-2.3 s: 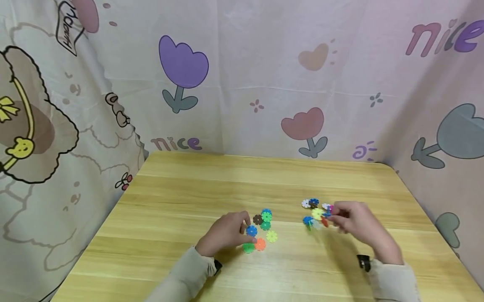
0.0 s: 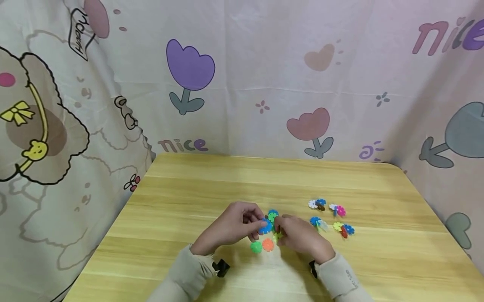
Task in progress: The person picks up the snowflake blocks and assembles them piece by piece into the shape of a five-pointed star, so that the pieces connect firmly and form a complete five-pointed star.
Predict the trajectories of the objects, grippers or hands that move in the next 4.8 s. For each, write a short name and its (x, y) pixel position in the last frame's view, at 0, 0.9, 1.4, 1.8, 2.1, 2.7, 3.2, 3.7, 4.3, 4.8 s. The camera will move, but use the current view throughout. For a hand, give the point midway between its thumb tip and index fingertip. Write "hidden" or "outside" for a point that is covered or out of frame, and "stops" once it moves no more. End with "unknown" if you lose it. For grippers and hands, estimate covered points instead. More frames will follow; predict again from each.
blue snowflake block: (265, 226) (262, 218) (261, 217) (265, 220) (265, 218) (261, 217) (264, 215) stops
yellow snowflake block: (277, 237) (274, 216) (272, 215) (271, 219) (272, 215) (268, 210) (269, 205) stops
orange snowflake block: (268, 245) (268, 245) (268, 245) (268, 245) (268, 245) (267, 245) (273, 224) (277, 211) (275, 211) (273, 212)
left hand: (261, 228) (257, 217) (258, 217) (263, 222) (261, 219) (257, 221) (258, 219) stops
right hand: (274, 242) (274, 222) (270, 222) (277, 225) (269, 219) (258, 241) (267, 232) (273, 218) stops

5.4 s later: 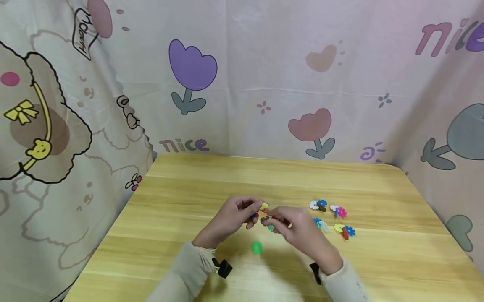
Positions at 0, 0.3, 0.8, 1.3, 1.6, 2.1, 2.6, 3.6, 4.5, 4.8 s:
blue snowflake block: (255, 216) (250, 205) (250, 206) (252, 208) (249, 202) (248, 203) (250, 203) (248, 201) stops
orange snowflake block: (262, 214) (259, 215) (260, 217) (262, 219) (259, 213) (258, 214) (259, 214) (257, 213) (249, 209) (249, 209)
light green snowflake block: (273, 217) (273, 217) (273, 217) (273, 212) (271, 204) (269, 206) (267, 205) (268, 206) (264, 209) (264, 211)
right hand: (263, 222) (272, 218) (268, 221) (271, 218) (268, 211) (265, 213) (264, 210) (268, 208) (322, 217) (319, 225)

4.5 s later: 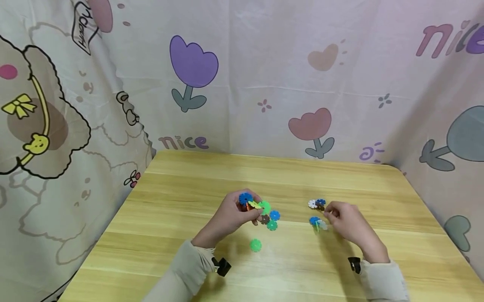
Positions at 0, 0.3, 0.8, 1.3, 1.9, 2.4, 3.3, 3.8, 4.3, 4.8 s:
blue snowflake block: (245, 199) (246, 199) (244, 204) (248, 207) (249, 208) (247, 208) (249, 209) (249, 209) (247, 207) (249, 236)
yellow snowflake block: (255, 205) (255, 206) (255, 208) (259, 211) (259, 212) (257, 212) (259, 214) (259, 213) (257, 209) (257, 230)
orange snowflake block: (249, 207) (249, 208) (248, 211) (253, 213) (253, 214) (251, 215) (253, 215) (254, 216) (257, 227) (260, 238)
light green snowflake block: (265, 207) (265, 209) (265, 210) (268, 211) (269, 212) (267, 215) (270, 215) (269, 214) (269, 208) (267, 225)
blue, green and white snowflake cluster: (318, 223) (315, 222) (299, 206) (283, 201) (281, 202) (281, 205) (285, 207) (284, 206) (283, 199) (273, 208)
left hand: (259, 210) (258, 211) (258, 214) (265, 216) (266, 217) (264, 219) (265, 221) (264, 221) (264, 213) (268, 208)
right hand: (321, 216) (318, 224) (302, 215) (284, 213) (284, 216) (283, 220) (276, 214) (275, 214) (277, 203) (270, 208)

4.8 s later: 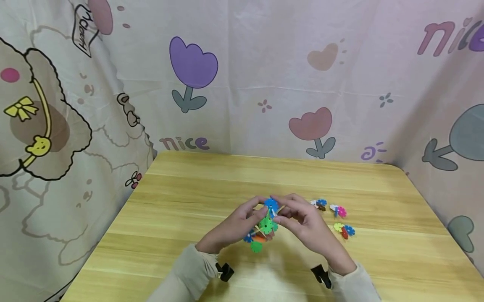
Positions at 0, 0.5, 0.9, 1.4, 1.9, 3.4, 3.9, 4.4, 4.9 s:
yellow, red and blue snowflake cluster: (344, 231) (344, 231) (344, 231) (344, 231) (344, 231) (344, 231) (344, 231) (342, 228) (292, 201)
blue snowflake block: (249, 237) (245, 239) (248, 240) (248, 239) (248, 230) (261, 236) (260, 244) (266, 248) (265, 247)
yellow snowflake block: (256, 231) (252, 232) (252, 230) (253, 227) (254, 224) (263, 231) (261, 235) (266, 239) (266, 239)
orange snowflake block: (259, 239) (255, 239) (259, 241) (258, 240) (259, 229) (269, 231) (269, 238) (273, 241) (273, 240)
light green snowflake block: (266, 226) (259, 224) (262, 227) (261, 225) (259, 217) (264, 222) (261, 225) (265, 228) (267, 229)
blue, green and white snowflake cluster: (271, 209) (261, 208) (263, 210) (261, 209) (257, 203) (253, 209) (252, 210) (254, 213) (256, 215)
dark green snowflake block: (275, 226) (275, 226) (274, 224) (276, 226) (277, 208) (269, 206) (268, 208) (270, 210) (272, 212)
left hand: (268, 209) (261, 212) (264, 212) (265, 211) (261, 203) (265, 212) (264, 214) (265, 219) (268, 221)
right hand: (269, 209) (271, 213) (266, 223) (268, 232) (275, 212) (270, 207) (341, 209) (345, 230) (296, 213)

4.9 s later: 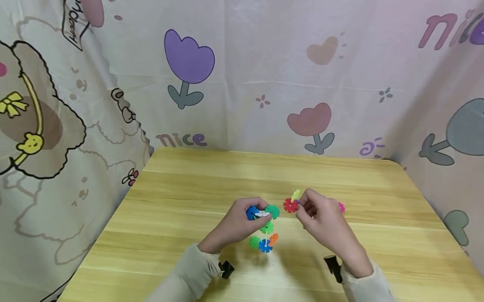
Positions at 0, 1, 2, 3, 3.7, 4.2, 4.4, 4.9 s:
yellow, red and blue snowflake cluster: (293, 201) (281, 201) (283, 204) (277, 198) (265, 204) (261, 203) (262, 202) (258, 199)
blue snowflake block: (265, 246) (261, 241) (265, 249) (268, 247) (268, 258) (272, 248) (275, 250) (281, 238)
yellow snowflake block: (267, 237) (264, 235) (266, 240) (267, 238) (263, 248) (266, 242) (269, 243) (273, 233)
orange snowflake block: (274, 239) (270, 236) (273, 243) (275, 239) (272, 249) (274, 239) (277, 241) (280, 229)
light green snowflake block: (267, 228) (266, 227) (267, 230) (265, 227) (260, 238) (260, 234) (262, 235) (265, 227)
blue, green and white snowflake cluster: (256, 214) (257, 215) (257, 217) (254, 214) (249, 223) (244, 230) (246, 231) (249, 227)
dark green snowflake block: (272, 211) (271, 211) (272, 214) (271, 212) (261, 222) (259, 221) stops
left hand: (268, 219) (266, 221) (268, 222) (266, 208) (265, 211) (261, 211) (261, 212) (261, 207)
right hand: (297, 212) (286, 214) (286, 207) (276, 199) (277, 200) (275, 209) (269, 212) (271, 217)

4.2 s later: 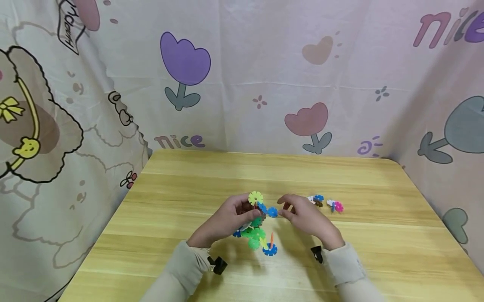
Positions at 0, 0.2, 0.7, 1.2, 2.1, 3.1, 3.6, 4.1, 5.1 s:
yellow, red and blue snowflake cluster: (258, 204) (258, 203) (255, 200) (253, 196) (255, 197) (249, 205) stops
blue snowflake block: (270, 249) (273, 251) (279, 238) (278, 232) (285, 226) (279, 239) (279, 243) (279, 245) (277, 233)
yellow snowflake block: (263, 242) (266, 244) (271, 233) (270, 228) (276, 224) (270, 235) (272, 238) (270, 240) (270, 232)
orange snowflake block: (271, 240) (274, 242) (277, 230) (277, 224) hidden (276, 230) (278, 233) (277, 236) (276, 226)
light green snowflake block: (257, 235) (259, 236) (262, 228) (263, 222) (269, 220) (263, 230) (264, 232) (263, 235) (264, 228)
blue, green and white snowflake cluster: (242, 232) (243, 232) (247, 228) (249, 222) (252, 221) (247, 231) (247, 233) (246, 235) (250, 232)
dark green snowflake block: (256, 222) (258, 223) (257, 219) (257, 214) (260, 211) (258, 220) (257, 225) (255, 225) hidden
blue snowflake block: (272, 212) (272, 212) (276, 215) (275, 203) (269, 200) (264, 208) stops
white, blue and pink snowflake cluster: (335, 206) (335, 206) (335, 206) (335, 206) (335, 206) (335, 206) (335, 206) (331, 205) (283, 196)
left hand: (258, 212) (259, 213) (258, 208) (259, 201) (258, 199) (260, 212) stops
right hand: (273, 210) (267, 213) (270, 218) (273, 209) (268, 208) (263, 214) (340, 192) (333, 205) (285, 207)

